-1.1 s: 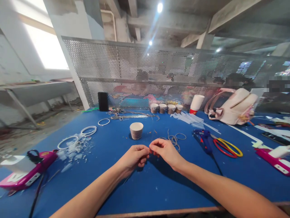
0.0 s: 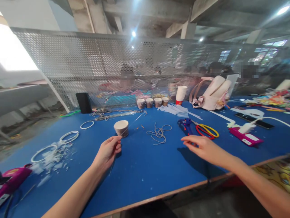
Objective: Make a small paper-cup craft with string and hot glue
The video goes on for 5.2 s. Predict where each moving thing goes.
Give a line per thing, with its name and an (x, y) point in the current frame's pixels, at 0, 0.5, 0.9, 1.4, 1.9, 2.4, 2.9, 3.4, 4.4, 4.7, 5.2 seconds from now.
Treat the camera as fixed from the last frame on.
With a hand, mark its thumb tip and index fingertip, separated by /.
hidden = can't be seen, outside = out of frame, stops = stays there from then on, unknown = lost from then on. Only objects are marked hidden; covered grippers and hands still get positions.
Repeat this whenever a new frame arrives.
red and yellow scissors: (205, 130) (212, 123) (217, 118) (156, 145) (155, 132) (169, 124) (175, 121) (171, 122) (144, 154) (132, 162) (115, 171)
thin metal wire: (121, 137) (121, 134) (115, 137) (111, 128) (137, 140) (141, 142) (139, 138) (136, 138) (117, 130) (111, 141) (102, 143)
left hand: (123, 137)/(121, 139) (121, 136)/(119, 138) (119, 135)/(116, 136) (114, 133)/(112, 134) (135, 148)/(134, 151) (139, 147)/(136, 154) (136, 143)/(131, 148) (132, 140)/(129, 146) (117, 144)/(114, 138) (107, 153)/(99, 148) (89, 167)/(81, 161)

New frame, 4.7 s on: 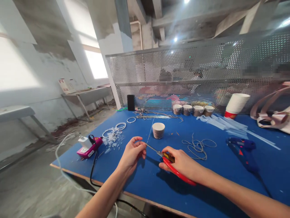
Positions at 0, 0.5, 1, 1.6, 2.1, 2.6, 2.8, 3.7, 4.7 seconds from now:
red and yellow scissors: (169, 162) (153, 163) (151, 163) (153, 164) (155, 163) (169, 170) (169, 170) (180, 156) (196, 124)
thin metal wire: (149, 136) (142, 135) (143, 136) (145, 140) (145, 138) (141, 148) (141, 148) (140, 147) (140, 126)
left hand: (148, 145)/(142, 139) (135, 151)/(129, 144) (134, 152)/(129, 144) (138, 154)/(128, 149) (141, 153)/(132, 149) (138, 118)/(137, 118) (145, 113)/(144, 112) (150, 143)/(148, 141) (144, 126)/(144, 125)
right hand: (159, 165)/(161, 158) (143, 167)/(147, 160) (141, 165)/(148, 162) (142, 167)/(150, 164) (145, 166)/(152, 168) (169, 175)/(166, 168) (171, 177)/(164, 166) (179, 161)/(173, 149) (193, 124)/(195, 121)

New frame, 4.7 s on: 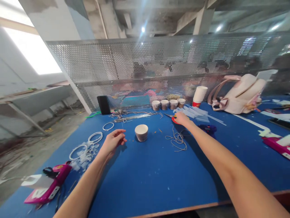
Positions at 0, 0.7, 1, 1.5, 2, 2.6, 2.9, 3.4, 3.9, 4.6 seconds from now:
thin metal wire: (121, 136) (158, 153) (156, 153) (159, 154) (160, 154) (155, 159) (154, 166) (155, 139) (129, 126) (69, 123)
grey string: (178, 139) (178, 139) (178, 139) (178, 139) (178, 139) (178, 139) (176, 140) (164, 140) (155, 131) (134, 127)
left hand: (126, 135)/(126, 132) (159, 160)/(160, 165) (157, 154)/(154, 162) (160, 157)/(157, 164) (162, 160)/(160, 163) (159, 155)/(159, 158) (158, 154)/(155, 154) (162, 140)/(160, 144) (130, 126)/(129, 127) (69, 122)/(66, 123)
right hand: (172, 119)/(173, 116) (155, 150)/(157, 153) (158, 145)/(157, 151) (162, 140)/(162, 146) (164, 137)/(164, 143) (176, 125)/(174, 128) (173, 131)/(173, 134) (163, 139)/(166, 141) (170, 136)/(171, 138) (181, 129)/(181, 130)

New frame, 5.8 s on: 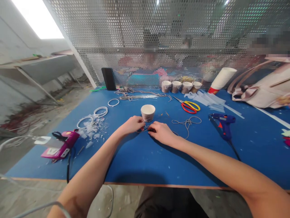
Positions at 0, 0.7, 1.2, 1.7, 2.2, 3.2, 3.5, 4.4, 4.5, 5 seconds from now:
thin metal wire: (144, 125) (145, 123) (146, 117) (161, 120) (164, 127) (159, 124) (163, 125) stops
grey string: (146, 129) (157, 132) (193, 142) (175, 137) (162, 134) (184, 124) (189, 126) (188, 128) stops
left hand: (146, 124)/(144, 129) (144, 125)/(143, 128) (146, 116)/(144, 119) (164, 125)/(161, 128) (168, 129)/(167, 132) (164, 123)/(161, 125) (166, 125)/(161, 126) (167, 124)/(162, 129) stops
right hand: (149, 132)/(147, 131) (174, 129)/(175, 135) (228, 137)/(229, 138) (177, 131)/(171, 120) (164, 135)/(164, 131) (168, 123)/(167, 125) (167, 125)/(166, 127) (164, 127)/(164, 130) stops

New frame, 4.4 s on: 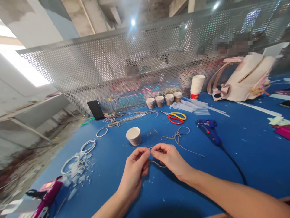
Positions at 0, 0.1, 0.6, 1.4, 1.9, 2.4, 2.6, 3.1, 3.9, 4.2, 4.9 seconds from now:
blue hot glue gun: (209, 130) (209, 130) (209, 130) (209, 130) (209, 130) (208, 121) (191, 131) (163, 143) (164, 144) (170, 145) (178, 146)
thin metal wire: (149, 150) (149, 150) (149, 151) (134, 142) (140, 145) (145, 146) (145, 146) (152, 152) (150, 168) (145, 184) (141, 150)
grey string: (155, 159) (155, 159) (156, 159) (148, 151) (152, 156) (153, 155) (153, 155) (154, 159) (152, 156) (154, 152) (155, 158)
left hand: (150, 149)/(149, 154) (150, 149)/(149, 155) (150, 149)/(149, 155) (134, 141)/(133, 142) (142, 144)/(140, 146) (147, 149)/(144, 146) (148, 149)/(144, 147) (155, 152)/(151, 153) (159, 157)/(156, 160) (161, 158)/(156, 161) (153, 151)/(150, 154)
right hand: (148, 153)/(151, 155) (148, 153)/(151, 155) (148, 153)/(150, 155) (153, 154)/(152, 156) (214, 125)/(219, 120) (203, 127)/(205, 131) (185, 139)/(186, 139) (153, 155)/(155, 151) (157, 152)/(159, 152) (165, 152)/(167, 154) (170, 150)/(169, 152)

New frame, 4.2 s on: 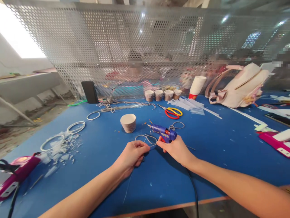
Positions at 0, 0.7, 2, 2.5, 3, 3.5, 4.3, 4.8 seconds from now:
blue hot glue gun: (164, 133) (173, 133) (162, 146) (161, 147) (162, 146) (166, 139) (177, 142) (167, 154)
thin metal wire: (132, 170) (134, 135) (138, 135) (138, 135) (138, 134) (139, 132) (132, 128) (131, 127)
grey string: (146, 140) (147, 145) (142, 146) stops
left hand: (152, 146)/(147, 149) (146, 137)/(142, 141) (141, 134)/(137, 138) (141, 133)/(137, 137) (140, 133)/(137, 137) (139, 132)/(134, 136) (133, 128)/(128, 132) (131, 127)/(127, 132)
right hand: (158, 142)/(159, 144) (163, 138)/(162, 141) (158, 148)/(161, 154) (155, 150)/(160, 156) (156, 149)/(158, 154) (160, 142)/(163, 148) (171, 147)/(172, 149) (166, 160)/(173, 159)

